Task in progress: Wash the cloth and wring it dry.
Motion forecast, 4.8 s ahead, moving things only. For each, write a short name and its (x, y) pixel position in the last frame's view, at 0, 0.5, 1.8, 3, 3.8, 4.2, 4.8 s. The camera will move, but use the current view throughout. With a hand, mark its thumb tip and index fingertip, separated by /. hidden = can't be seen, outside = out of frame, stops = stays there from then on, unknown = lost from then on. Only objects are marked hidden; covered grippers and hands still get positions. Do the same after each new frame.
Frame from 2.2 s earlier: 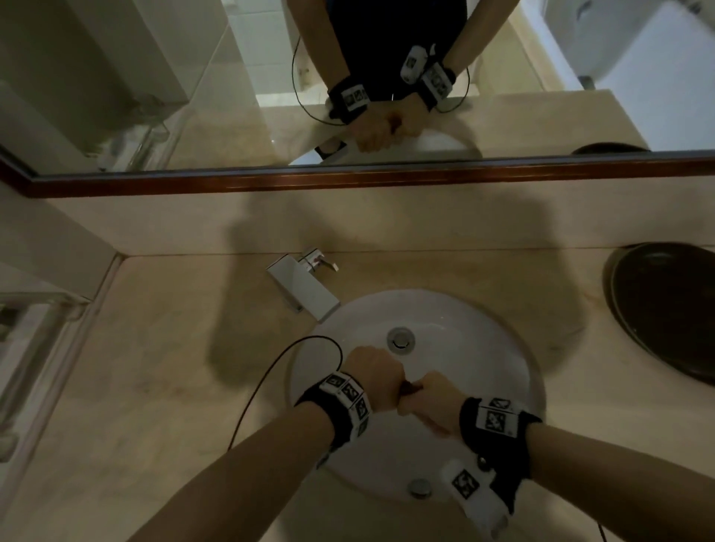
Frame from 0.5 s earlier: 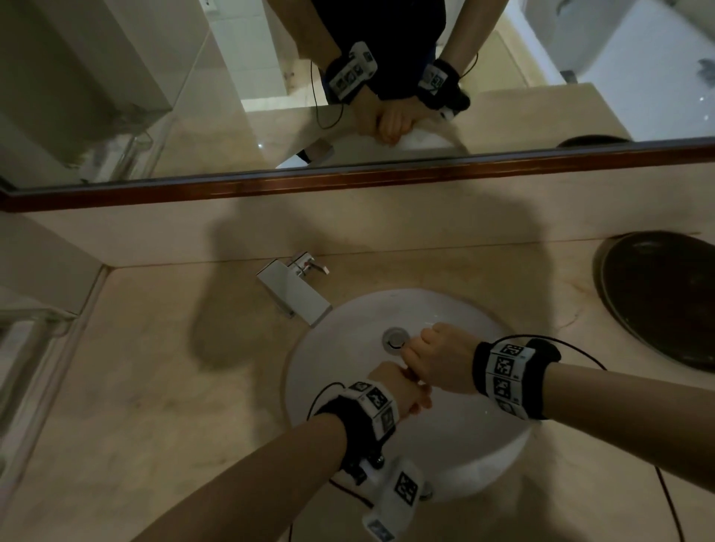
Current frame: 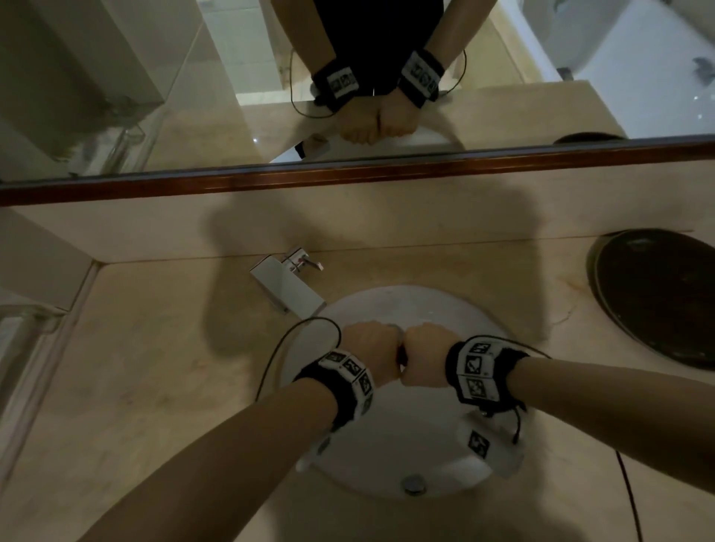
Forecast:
brown striped cloth: (402, 355) (415, 364) (408, 363) (418, 362) (407, 369) (391, 393) (421, 372)
left hand: (393, 349)/(389, 354) (417, 359)/(395, 358) (430, 387)/(444, 369) (419, 354)/(398, 355) (403, 384)/(387, 381) (406, 405)/(415, 414) (444, 399)/(457, 384)
right hand: (404, 374)/(412, 367) (409, 396)/(438, 377) (405, 351)/(410, 341) (407, 391)/(437, 369) (414, 379)/(423, 388) (415, 378)/(405, 359) (410, 343)/(407, 337)

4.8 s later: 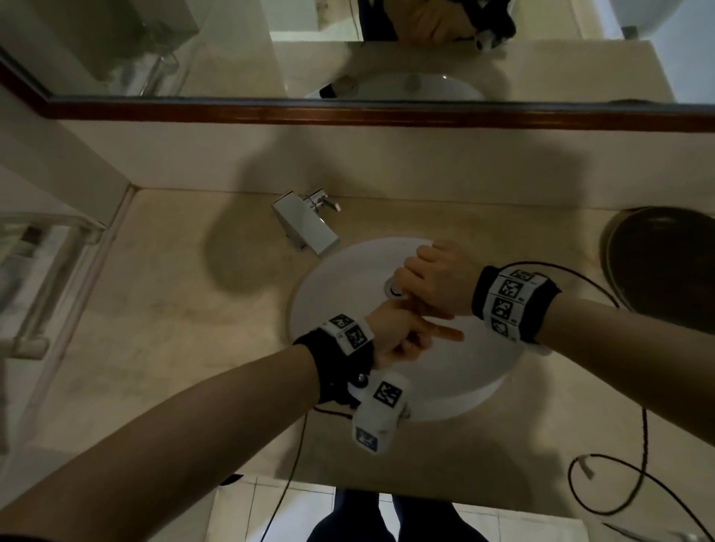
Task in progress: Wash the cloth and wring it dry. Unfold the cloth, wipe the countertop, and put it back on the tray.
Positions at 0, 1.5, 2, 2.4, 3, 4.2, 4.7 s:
brown striped cloth: (418, 307) (426, 265) (416, 265) (418, 279) (415, 300) (417, 312) (428, 377)
left hand: (435, 332)/(449, 322) (423, 259)/(404, 260) (409, 263)/(389, 263) (418, 290)/(408, 269) (393, 287)/(407, 308) (361, 299)/(331, 287) (429, 307)/(428, 309)
right hand: (412, 282)/(410, 275) (418, 297)/(446, 272) (410, 300)/(430, 273) (417, 296)/(419, 289) (449, 285)/(442, 275) (473, 295)/(471, 274) (426, 316)/(455, 284)

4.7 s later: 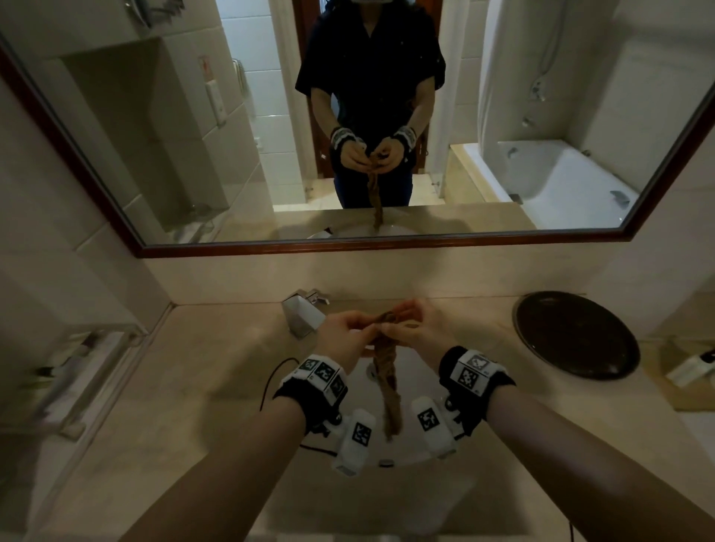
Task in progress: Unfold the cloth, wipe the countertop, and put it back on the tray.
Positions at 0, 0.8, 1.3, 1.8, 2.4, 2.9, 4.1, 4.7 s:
brown striped cloth: (387, 369) (372, 348) (370, 363) (370, 300) (379, 389) (374, 346) (609, 334) (556, 462)
left hand: (381, 326)/(381, 327) (357, 317)/(360, 321) (350, 323)/(356, 327) (297, 273)/(301, 277) (323, 353)/(319, 364) (306, 327)/(309, 332) (540, 265)/(538, 267) (473, 451)/(475, 456)
right hand: (380, 328)/(394, 313) (404, 324)/(405, 313) (380, 332)/(385, 333) (446, 273)/(442, 271) (432, 339)/(434, 345) (451, 319)/(447, 321) outside (648, 523)/(654, 526)

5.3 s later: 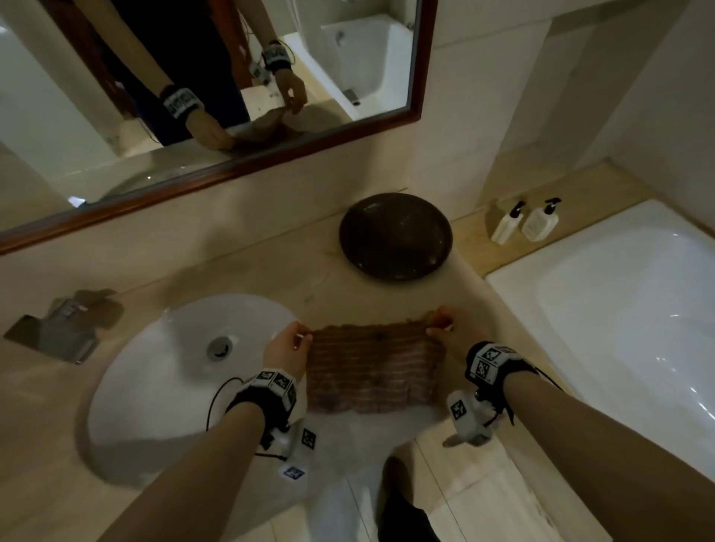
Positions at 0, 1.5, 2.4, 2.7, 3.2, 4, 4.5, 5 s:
brown striped cloth: (373, 367) (377, 351) (375, 357) (373, 355) (372, 353) (387, 364) (376, 362) (341, 347)
left hand: (308, 334)/(311, 337) (319, 369)/(311, 381) (350, 359)/(339, 332) (368, 367)/(352, 331) (369, 360)/(349, 326) (441, 331)/(441, 329) (393, 317)/(404, 308) (303, 337)/(322, 329)
right hand: (427, 329)/(432, 328) (427, 348)/(446, 371) (409, 349)/(412, 330) (383, 364)/(391, 333) (379, 357)/(388, 321) (435, 360)/(449, 362) (405, 363)/(419, 364) (310, 389)/(317, 384)

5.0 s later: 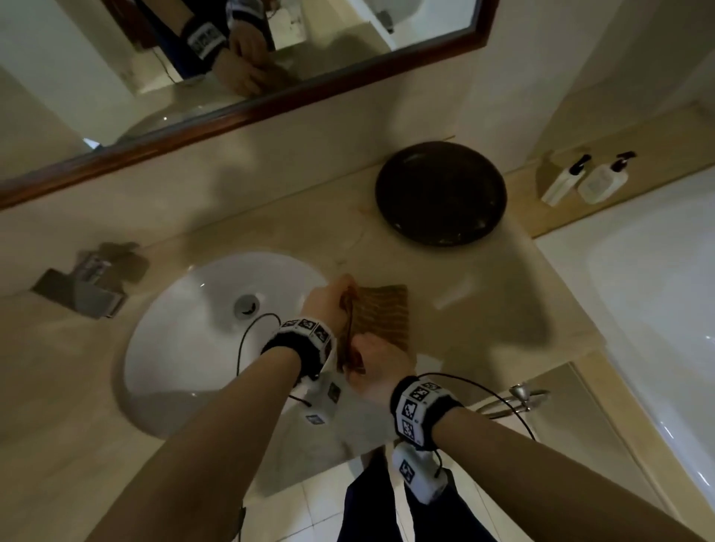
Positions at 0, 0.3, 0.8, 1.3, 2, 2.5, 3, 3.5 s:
brown striped cloth: (378, 318) (373, 319) (371, 323) (383, 335) (406, 329) (448, 276) (448, 210) (441, 205)
left hand: (336, 305)/(357, 298) (342, 304)/(351, 296) (389, 328)/(388, 308) (387, 308)/(391, 279) (394, 295)/(385, 288) (426, 247)/(415, 247) (416, 179)/(398, 181) (409, 181)/(396, 184)
right hand: (345, 363)/(352, 358) (340, 365)/(342, 354) (373, 363)/(375, 362) (397, 358)/(412, 356) (443, 325)/(445, 326) (486, 248)/(486, 251) (477, 179)/(480, 177) (467, 175)/(477, 167)

